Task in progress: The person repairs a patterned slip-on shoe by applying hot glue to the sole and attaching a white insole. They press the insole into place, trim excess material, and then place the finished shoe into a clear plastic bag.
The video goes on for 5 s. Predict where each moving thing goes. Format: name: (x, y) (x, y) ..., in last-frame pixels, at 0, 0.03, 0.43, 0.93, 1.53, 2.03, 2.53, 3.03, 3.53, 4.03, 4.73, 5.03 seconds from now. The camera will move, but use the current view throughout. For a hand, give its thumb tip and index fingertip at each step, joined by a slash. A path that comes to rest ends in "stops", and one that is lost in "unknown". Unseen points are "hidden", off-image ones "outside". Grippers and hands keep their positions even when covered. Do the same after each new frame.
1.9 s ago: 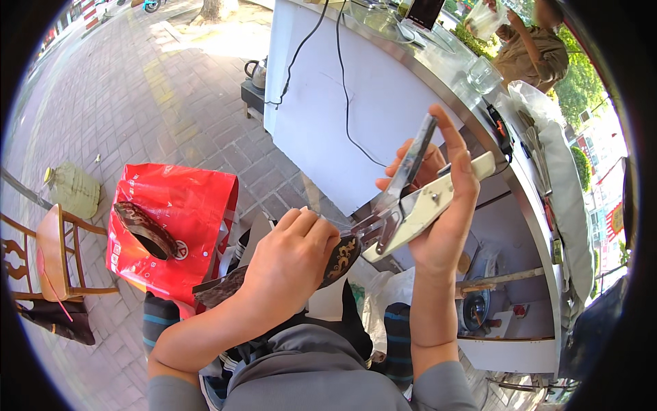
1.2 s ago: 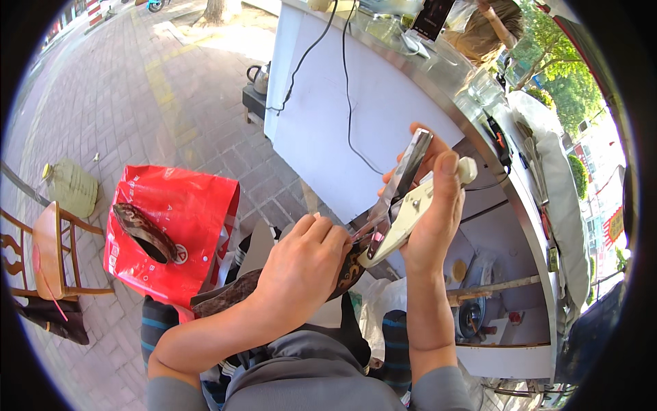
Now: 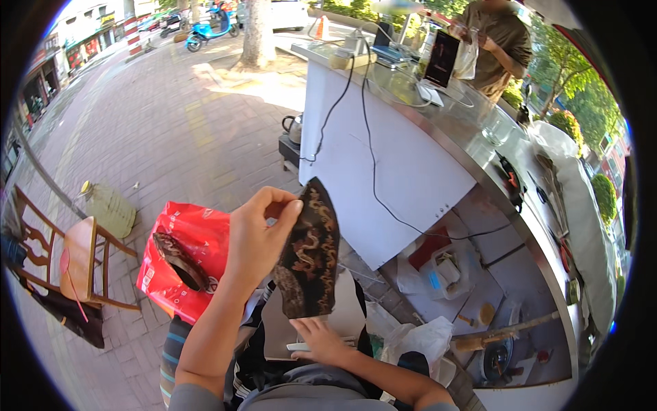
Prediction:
dark dragon-patterned shoe with white sole: (310, 250) (310, 252) (327, 250) (321, 257) (340, 264) (340, 252) (341, 249) (356, 246) (358, 228) (361, 215) (353, 243) (324, 238)
left hand: (294, 204)/(289, 205) (297, 205)/(292, 206) (307, 200)/(303, 205) (291, 189)/(291, 193) (343, 311)/(336, 264) (332, 278)/(312, 260) (296, 273)/(295, 277) (294, 255)/(319, 263) (332, 266)/(334, 252) (341, 269)/(329, 237) (317, 274)/(342, 273) (305, 279)/(315, 271)
right hand: (294, 346)/(294, 316) (294, 342)/(295, 314) (375, 286)/(343, 272) (349, 288)/(328, 275) (370, 265)/(330, 269) (389, 265)/(329, 279) (365, 272)/(378, 248) (363, 267)/(358, 253) (364, 297)/(356, 283) (373, 285)/(379, 256) (369, 279)/(380, 258) (513, 215)/(512, 217)

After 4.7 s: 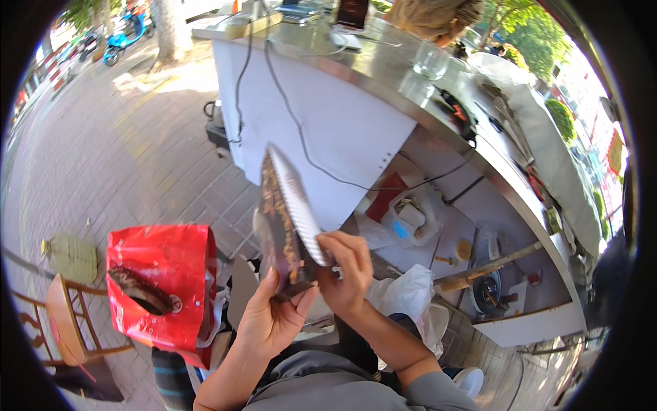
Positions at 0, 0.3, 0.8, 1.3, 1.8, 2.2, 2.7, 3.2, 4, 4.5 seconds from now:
dark dragon-patterned shoe with white sole: (287, 224) (257, 226) (213, 214) (238, 236) (236, 233) (235, 233) (236, 232) stops
black and orange hot glue gun: (458, 114) (458, 114) (470, 103) (352, 227) (330, 246) (328, 245) (328, 249) (331, 257) (339, 272) (334, 277)
left hand: (260, 268)/(285, 261) (250, 277)/(258, 265) (217, 262)/(234, 246) (226, 276)/(240, 249) (235, 283)/(245, 260) (238, 282)/(245, 262) (237, 281)/(244, 258) (236, 279)/(249, 252) (236, 277)/(243, 250) (234, 276)/(242, 250)
right hand: (319, 257)/(320, 235) (469, 153)/(468, 154) (479, 122)/(471, 123) (353, 248)/(335, 240) (320, 273)/(329, 259) (321, 273)/(330, 256) (323, 276)/(332, 258) (326, 284)/(334, 263) (330, 298)/(341, 268) (329, 299)/(340, 276)

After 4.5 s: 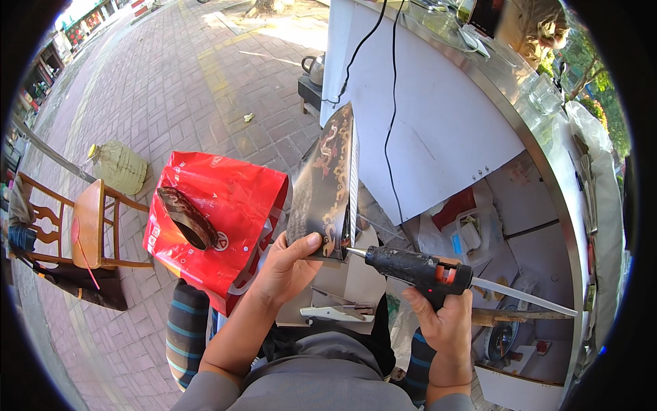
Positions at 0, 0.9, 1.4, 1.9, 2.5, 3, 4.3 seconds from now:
dark dragon-patterned shoe with white sole: (327, 186) (323, 174) (344, 164) (373, 183) (342, 248) (329, 243) (333, 265)
black and orange hot glue gun: (420, 271) (558, 146) (554, 150) stops
left hand: (311, 236)/(324, 212) (287, 224)/(309, 207) (300, 221)/(332, 197) (326, 222)/(355, 206) (285, 257)/(311, 262) (294, 293)/(261, 284) (306, 293)/(306, 286)
right hand: (402, 291)/(417, 272) (552, 145)/(549, 181) (366, 258)/(391, 234) (386, 237)/(396, 223) (365, 246)/(367, 236) (319, 259)/(323, 247) (347, 288)/(348, 274)

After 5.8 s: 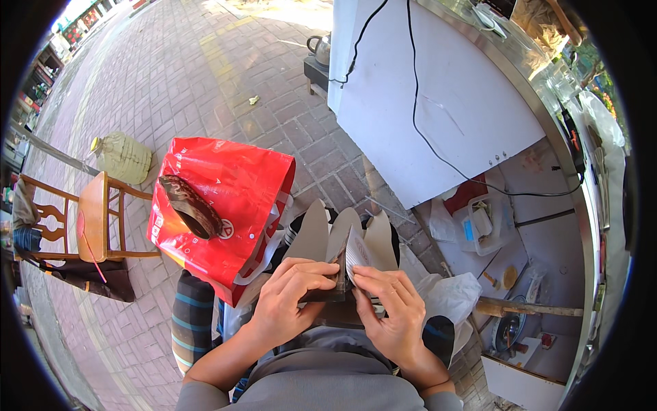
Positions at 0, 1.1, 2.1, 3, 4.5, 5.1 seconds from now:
left hand: (322, 299)/(328, 281) (320, 289)/(330, 275) (320, 271)/(326, 258) (325, 272)/(335, 264) (322, 263)/(340, 247) (322, 260)/(331, 248)
right hand: (359, 290)/(358, 278) (356, 287)/(354, 278) (354, 277)/(354, 263) (349, 270)/(348, 255) (341, 269)/(341, 254) (342, 264)/(345, 251)

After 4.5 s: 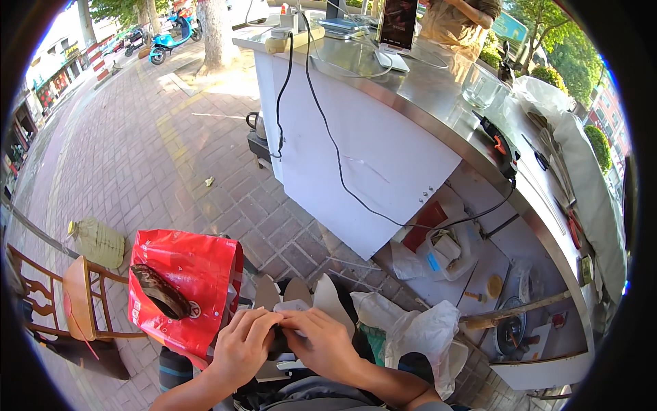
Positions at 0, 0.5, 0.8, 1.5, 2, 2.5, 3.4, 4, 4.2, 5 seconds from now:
dark dragon-patterned shoe with white sole: (285, 321) (285, 321) (281, 320) (276, 324) (273, 357) (317, 359) (323, 368) (326, 365) (327, 366) (319, 346)
left hand: (269, 330)/(277, 315) (269, 327)/(270, 317) (276, 343)/(269, 332) (256, 343)/(244, 324) (253, 331)/(254, 310) (318, 342)/(329, 313) (324, 338)/(339, 321) (333, 331)/(337, 318) (336, 332)/(349, 315) (318, 349)/(327, 321)
right hand: (287, 332)/(282, 321) (286, 328)/(283, 318) (295, 318)/(292, 309) (265, 353)/(264, 338) (286, 342)/(281, 323) (337, 344)/(339, 317) (326, 339)/(320, 294) (335, 330)/(327, 302) (340, 333)/(336, 316) (331, 318)/(333, 291)

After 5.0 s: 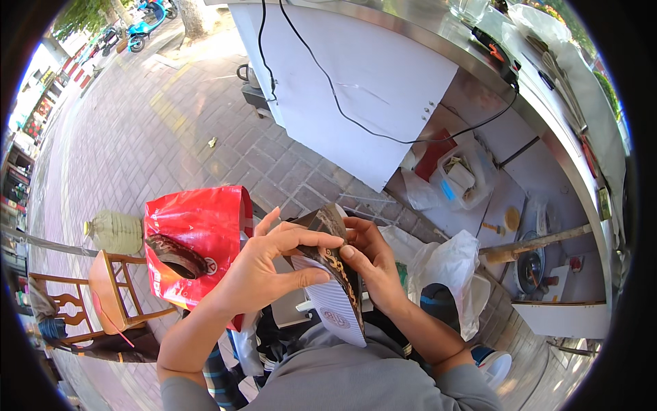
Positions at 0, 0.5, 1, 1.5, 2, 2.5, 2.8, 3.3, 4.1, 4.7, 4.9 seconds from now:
dark dragon-patterned shoe with white sole: (331, 279) (329, 290) (327, 290) (331, 293) (337, 292) (340, 290) (339, 290) (346, 288) (344, 282) (326, 284) (327, 285)
left hand: (329, 282)/(334, 249) (326, 262)/(329, 239) (327, 262)/(330, 242) (337, 270)/(336, 234) (346, 270)/(353, 231) (347, 271)/(350, 230) (350, 273)/(353, 231) (344, 253)/(346, 224) (300, 219)/(313, 207) (338, 268)/(328, 257) (340, 269)/(333, 260)
right hand: (341, 247)/(341, 219) (344, 278)/(350, 261) (342, 279)/(349, 267) (345, 274)/(352, 268) (354, 275)/(359, 272) (362, 277)/(359, 271) (361, 268)/(364, 230) (350, 282)/(360, 223) (369, 266)/(353, 214) (343, 282)/(349, 220) (349, 274)/(348, 233)

